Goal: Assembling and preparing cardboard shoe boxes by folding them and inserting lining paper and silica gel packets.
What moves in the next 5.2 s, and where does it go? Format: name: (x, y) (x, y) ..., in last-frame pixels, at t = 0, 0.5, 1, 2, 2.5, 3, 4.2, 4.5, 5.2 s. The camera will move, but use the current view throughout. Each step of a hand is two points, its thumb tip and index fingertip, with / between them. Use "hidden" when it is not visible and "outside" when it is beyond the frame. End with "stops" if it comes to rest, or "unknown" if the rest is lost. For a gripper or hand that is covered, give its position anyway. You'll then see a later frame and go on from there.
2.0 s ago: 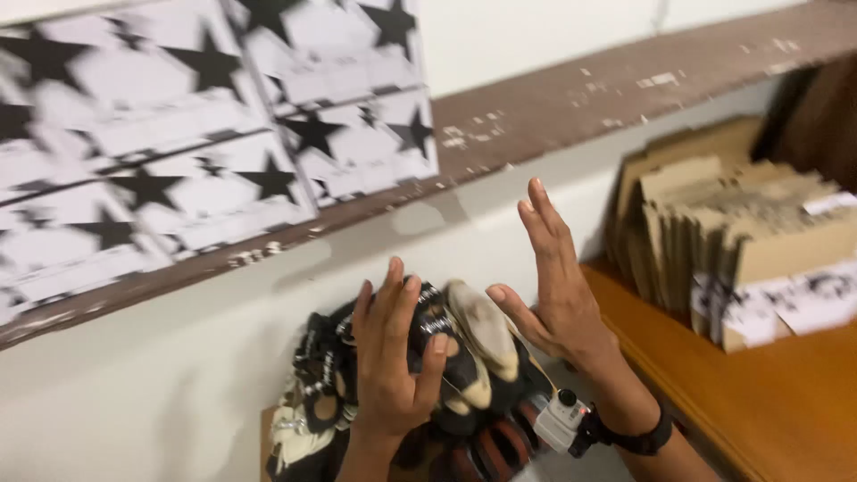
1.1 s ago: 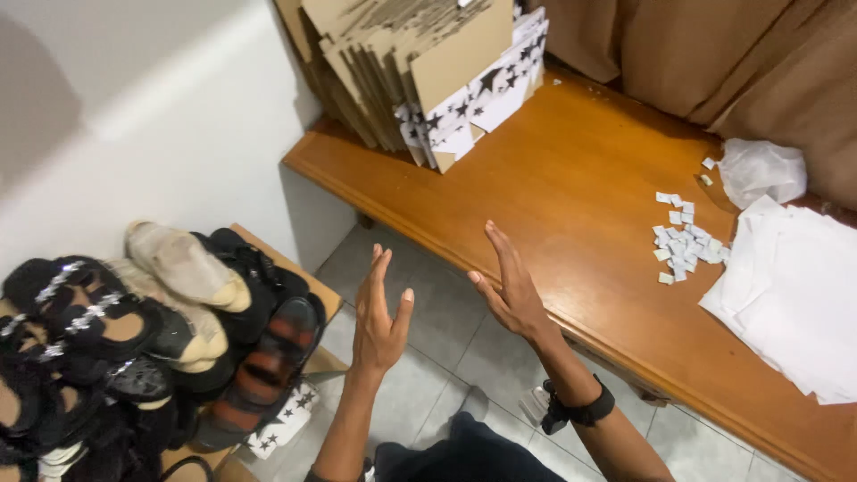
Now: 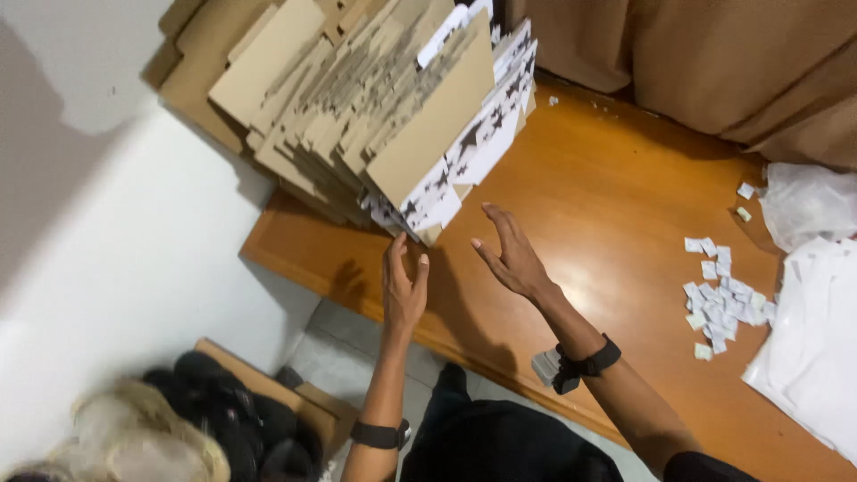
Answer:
star-patterned cardboard shoe box: (445, 134) (445, 134) (434, 157) (609, 218) (633, 199) (626, 264) (589, 295) (595, 301) (588, 296)
left hand: (424, 255)/(402, 233) (419, 241)/(414, 234) (414, 249)/(411, 242) (528, 287)/(516, 253) (600, 281)/(592, 284) (635, 269)/(641, 255) (557, 299)/(551, 271) (580, 329)/(578, 274) (592, 332)/(589, 284)
right hand: (476, 243)/(487, 206) (431, 207)/(423, 180) (429, 203)/(427, 193) (659, 220)/(675, 220) (624, 349)/(714, 267) (641, 355)/(683, 295) (647, 314)/(662, 294) (613, 310)/(644, 291) (592, 316)/(620, 285)

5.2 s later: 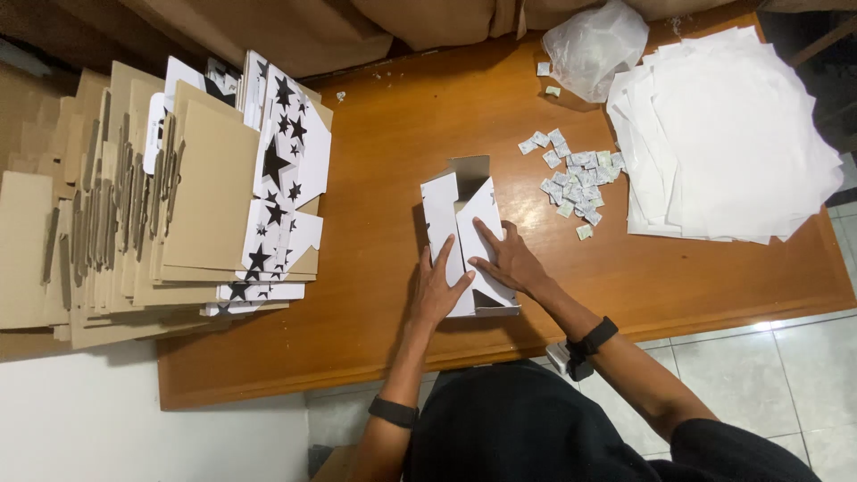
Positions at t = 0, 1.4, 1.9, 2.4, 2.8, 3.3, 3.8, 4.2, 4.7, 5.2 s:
star-patterned cardboard shoe box: (466, 241) (464, 239) (462, 238) (482, 247) (473, 267) (470, 270) (470, 267) (474, 268) stops
left hand: (475, 275)/(451, 236) (474, 271)/(447, 232) (438, 212)/(415, 179) (439, 209)/(429, 185) (410, 256)/(399, 254) (491, 318)/(493, 273) (480, 315)/(497, 276) (484, 317)/(501, 277) (479, 294)/(467, 268) (418, 251)/(414, 238)
right hand: (470, 261)/(477, 218) (485, 291)/(497, 238) (493, 318)/(494, 305) (534, 294)/(529, 284) (537, 273)/(534, 255) (521, 268)/(539, 240) (517, 268)/(540, 246) (514, 274)/(534, 251) (518, 277)/(535, 245) (508, 274)/(526, 248)

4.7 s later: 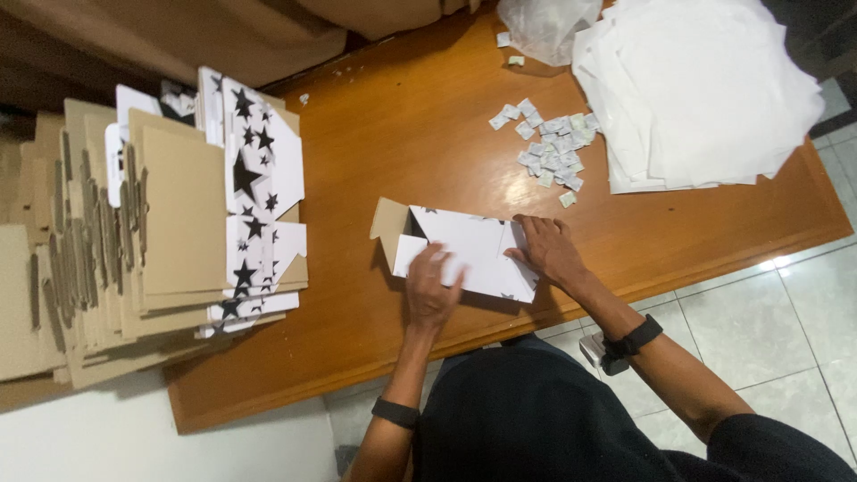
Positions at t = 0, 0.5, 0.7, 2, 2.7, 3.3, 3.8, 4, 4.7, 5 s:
star-patterned cardboard shoe box: (462, 252) (467, 251) (463, 249) (467, 248) (466, 245) (463, 252) (458, 234) (453, 202) (451, 187) (456, 199)
left hand: (469, 275)/(452, 251) (400, 241)/(395, 229) (427, 251)/(420, 235) (435, 264)/(436, 248) (431, 259)/(425, 236) (418, 232)/(393, 216) (413, 232)/(376, 209) (388, 227)/(358, 209) (407, 265)/(386, 256) (427, 279)/(408, 264)
right hand: (506, 251)/(519, 217) (496, 250)/(510, 221) (481, 239)/(499, 217) (422, 231)/(428, 203) (423, 232)/(422, 200) (517, 241)/(537, 216) (516, 232)/(535, 204) (513, 221)/(533, 187) (515, 235)/(534, 204) (530, 248)/(537, 221)

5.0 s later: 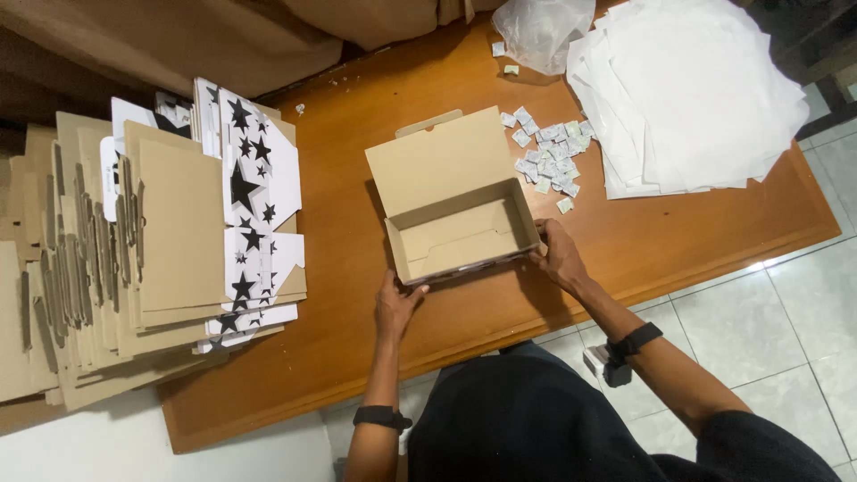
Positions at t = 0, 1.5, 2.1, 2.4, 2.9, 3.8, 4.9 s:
white lining paper sheet: hidden hidden (663, 96) (663, 96) (663, 96) (666, 115) (648, 108)
left hand: (427, 287)/(408, 273) (422, 265)/(402, 246) (601, 203)/(580, 174) (684, 156)/(656, 137) (699, 124)/(670, 115) (683, 124)/(664, 111) (719, 91)/(681, 77)
right hand: (529, 254)/(534, 227) (528, 247)/(550, 208) (667, 208)/(702, 179) (746, 169)/(771, 146) (788, 118)/(802, 101) (777, 100)/(802, 80) (770, 136)/(747, 133)

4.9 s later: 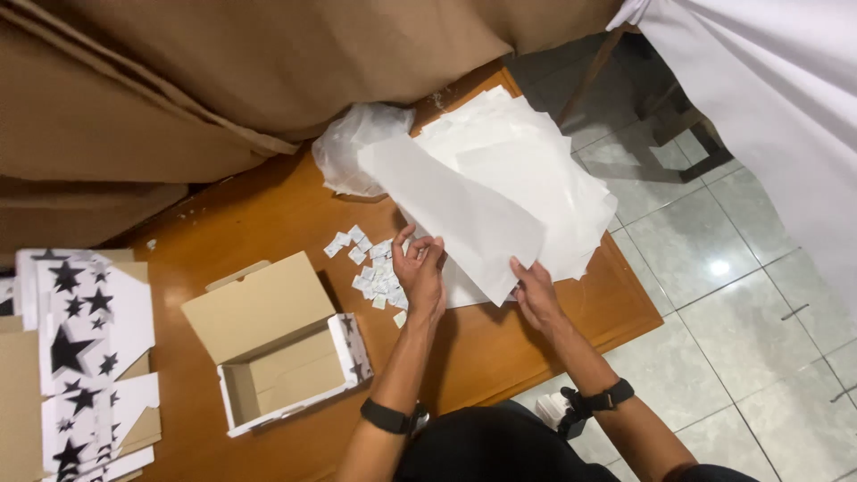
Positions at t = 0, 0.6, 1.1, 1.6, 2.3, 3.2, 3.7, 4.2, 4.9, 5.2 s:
white lining paper sheet: (458, 214) (410, 309) (322, 350) (314, 340) (292, 363) (307, 359) (324, 365) stops
left hand: (438, 242)/(414, 227) (280, 343)/(298, 326) (207, 422)/(197, 412) (207, 411)/(205, 406) (180, 436)/(161, 428) (264, 401)/(250, 370) (288, 396)/(276, 367) (297, 397)/(284, 362) (286, 387)/(282, 370) (294, 410)/(273, 364)
right hand: (516, 260)/(509, 252) (482, 312)/(479, 311) (350, 347)/(354, 341) (337, 340)/(362, 323) (319, 353)/(327, 321) (292, 386)/(279, 354) (309, 384)/(305, 348) (316, 385)/(319, 343) (320, 366)/(319, 348) (338, 357)/(327, 332)

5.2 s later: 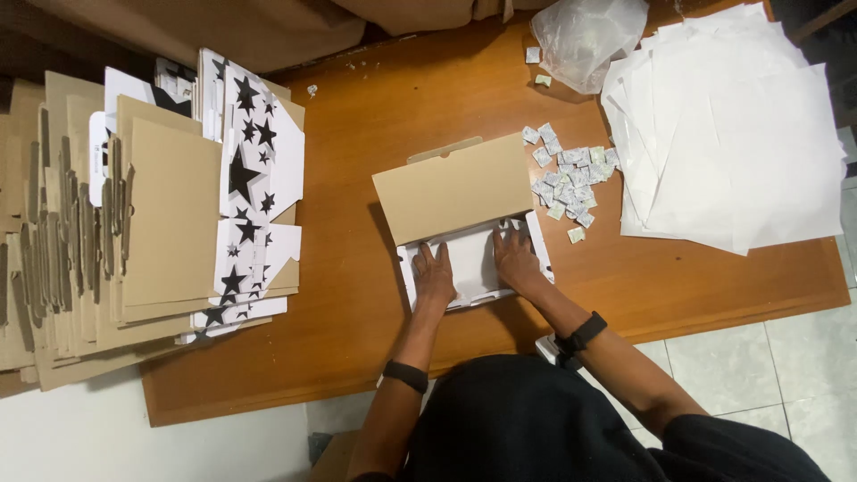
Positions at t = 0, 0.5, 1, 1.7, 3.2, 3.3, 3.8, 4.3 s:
small silica gel packet: hidden hidden hidden hidden (593, 213) (593, 213) (596, 214) (615, 220)
left hand: (451, 295)/(440, 242) (456, 302)/(438, 244) (457, 283)/(441, 254) (451, 273)/(451, 266) (606, 265)/(596, 238) (606, 260)/(593, 234) (592, 229)/(575, 218) (597, 223)/(592, 224)
right hand: (503, 256)/(499, 227) (506, 265)/(503, 229) (500, 254)/(501, 230) (497, 266)/(488, 261) (624, 247)/(619, 226) (623, 241)/(617, 218) (606, 224)/(601, 207) (617, 225)/(618, 213)

